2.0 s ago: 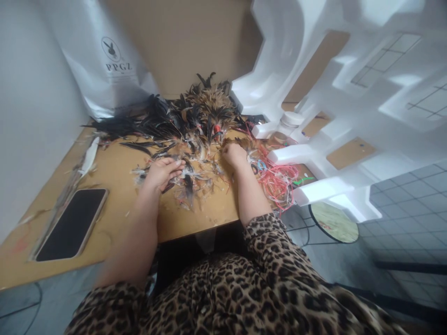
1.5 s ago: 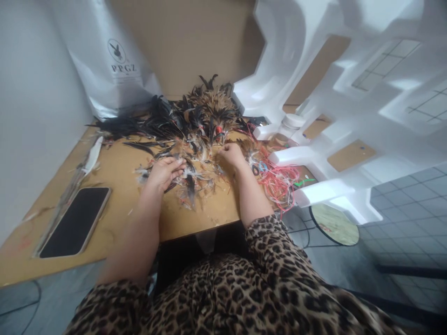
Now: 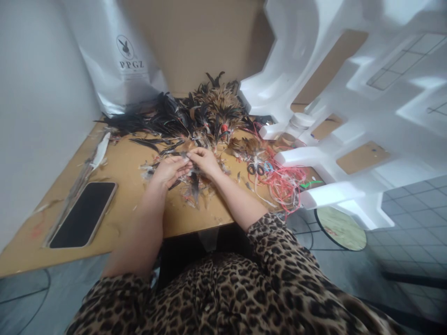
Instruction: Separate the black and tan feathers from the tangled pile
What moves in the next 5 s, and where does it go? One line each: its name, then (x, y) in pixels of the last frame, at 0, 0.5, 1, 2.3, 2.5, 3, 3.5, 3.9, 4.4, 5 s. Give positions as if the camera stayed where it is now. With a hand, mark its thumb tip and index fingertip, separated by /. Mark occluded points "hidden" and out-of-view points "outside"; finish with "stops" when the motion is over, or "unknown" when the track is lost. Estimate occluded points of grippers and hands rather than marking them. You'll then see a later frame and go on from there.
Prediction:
small bunch of tan feathers: (186, 150) (182, 151) (182, 150) (190, 152) (186, 149) (183, 147) (180, 146) (181, 144) (183, 149) (157, 141)
left hand: (188, 160)/(188, 160) (179, 153)/(180, 153) (181, 154)/(180, 153) (191, 162)/(190, 165) (187, 158)/(186, 160) (184, 156)/(182, 158) (182, 156)/(181, 157) (183, 156)/(183, 156) (187, 159)/(186, 159) (167, 148)/(166, 150)
right hand: (187, 154)/(188, 155) (187, 158)/(186, 151) (184, 158)/(185, 159) (194, 156)/(196, 158) (212, 147)/(211, 149) (222, 150)/(222, 151) (209, 150)/(209, 152) (183, 149)/(185, 150) (184, 154)/(186, 154) (198, 137)/(196, 139)

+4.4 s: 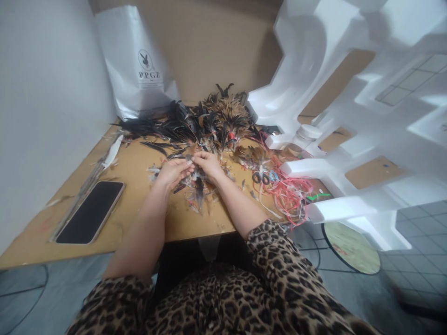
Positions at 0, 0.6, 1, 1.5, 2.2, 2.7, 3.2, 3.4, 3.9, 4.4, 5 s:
small bunch of tan feathers: (191, 154) (167, 145) (165, 143) (169, 146) (182, 150) (185, 149) (188, 150) (188, 150) (186, 150) (189, 150) (190, 152)
left hand: (193, 163)/(193, 164) (176, 152)/(174, 154) (174, 152)/(172, 154) (175, 154)/(174, 155) (185, 158)/(184, 158) (185, 159)/(184, 159) (186, 162)/(187, 160) (187, 161)/(187, 159) (187, 160)/(186, 159) (188, 163)/(189, 160) (193, 163)/(192, 164)
right hand: (192, 158)/(193, 159) (205, 144)/(204, 145) (195, 143)/(196, 144) (199, 143)/(198, 146) (186, 156)/(186, 155) (188, 154)/(189, 152) (189, 157)/(189, 156) (190, 154)/(191, 155) (189, 155)/(189, 154) (189, 158)/(190, 158) (188, 158)/(192, 158)

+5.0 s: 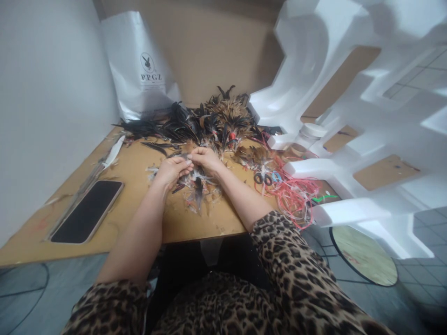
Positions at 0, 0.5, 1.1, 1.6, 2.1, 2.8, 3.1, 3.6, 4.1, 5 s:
small bunch of tan feathers: (189, 151) (179, 147) (181, 151) (185, 157) (188, 159) stops
left hand: (192, 162)/(191, 163) (184, 157)/(184, 159) (186, 159)/(185, 161) (188, 164)/(186, 166) (191, 169)/(189, 169) (190, 168)/(190, 166) (189, 168)/(191, 167) (191, 170)/(191, 170) stops
right hand: (187, 156)/(191, 158) (200, 161)/(204, 163) (201, 167)/(204, 169) (197, 161)/(203, 161) (193, 161)/(197, 162) stops

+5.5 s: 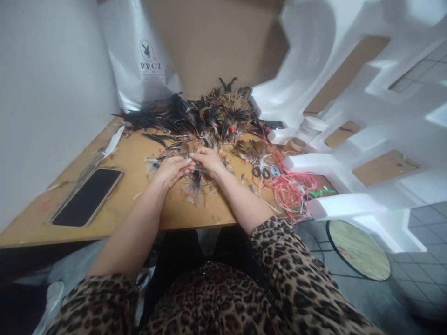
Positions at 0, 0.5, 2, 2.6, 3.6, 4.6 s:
small bunch of tan feathers: (188, 149) (189, 147) (186, 147) (183, 146) (185, 146) (173, 144)
left hand: (192, 161)/(192, 162) (192, 162)/(193, 163) (188, 159)/(189, 157) (187, 157)/(186, 157) (187, 158)/(188, 158) (178, 152)/(179, 154)
right hand: (189, 153)/(197, 157) (188, 155)/(195, 159) (192, 153)/(194, 156) (193, 149)/(196, 154) (190, 151)/(195, 153) (201, 170)/(200, 171)

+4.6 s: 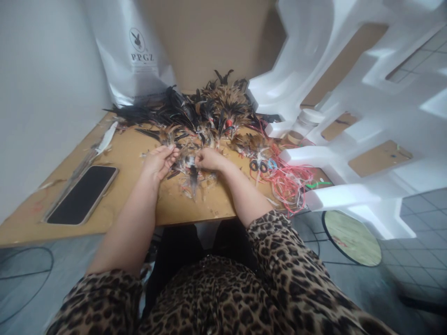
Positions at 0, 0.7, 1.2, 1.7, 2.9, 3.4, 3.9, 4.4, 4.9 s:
small bunch of tan feathers: (168, 139) (179, 145) (175, 144) (181, 145) (182, 145) (178, 141) (177, 138) (178, 139) (181, 140)
left hand: (174, 147)/(175, 149) (183, 154)/(182, 153) (180, 151)/(179, 151) (185, 154)/(185, 154) (185, 156)/(185, 156) (180, 150)/(179, 149) (181, 150)/(180, 150) (184, 147)/(181, 151) (185, 149)/(183, 154)
right hand: (198, 165)/(198, 166) (191, 156)/(196, 161) (193, 145)/(196, 149) (193, 143)/(195, 144) (188, 148)/(191, 143) (189, 145)/(191, 141) (186, 147)/(187, 144) (185, 148)/(186, 147) (186, 151)/(186, 151)

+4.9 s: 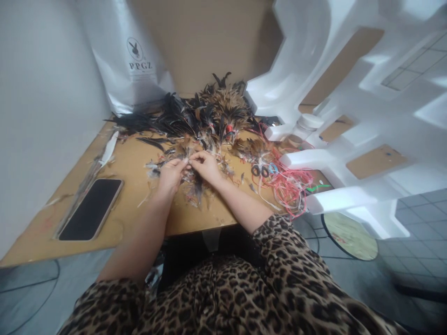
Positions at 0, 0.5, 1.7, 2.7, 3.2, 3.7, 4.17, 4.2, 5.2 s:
small bunch of tan feathers: (184, 151) (187, 151) (188, 151) (168, 145) (172, 146) (176, 148) (186, 153) (185, 153) (178, 147)
left hand: (189, 160)/(187, 164) (191, 161)/(190, 164) (193, 164)/(194, 166) (175, 155)/(175, 156) (178, 156)/(179, 159) (182, 158)/(183, 160) (190, 162)/(191, 164) (190, 162)/(191, 164) (180, 158)/(182, 159)
right hand: (189, 161)/(190, 161) (190, 157)/(194, 160) (190, 158)/(193, 159) (195, 169)/(194, 170) (194, 168)/(195, 169) (194, 156)/(198, 158) (189, 157)/(193, 160) (189, 157)/(193, 160) (192, 167)/(194, 169)

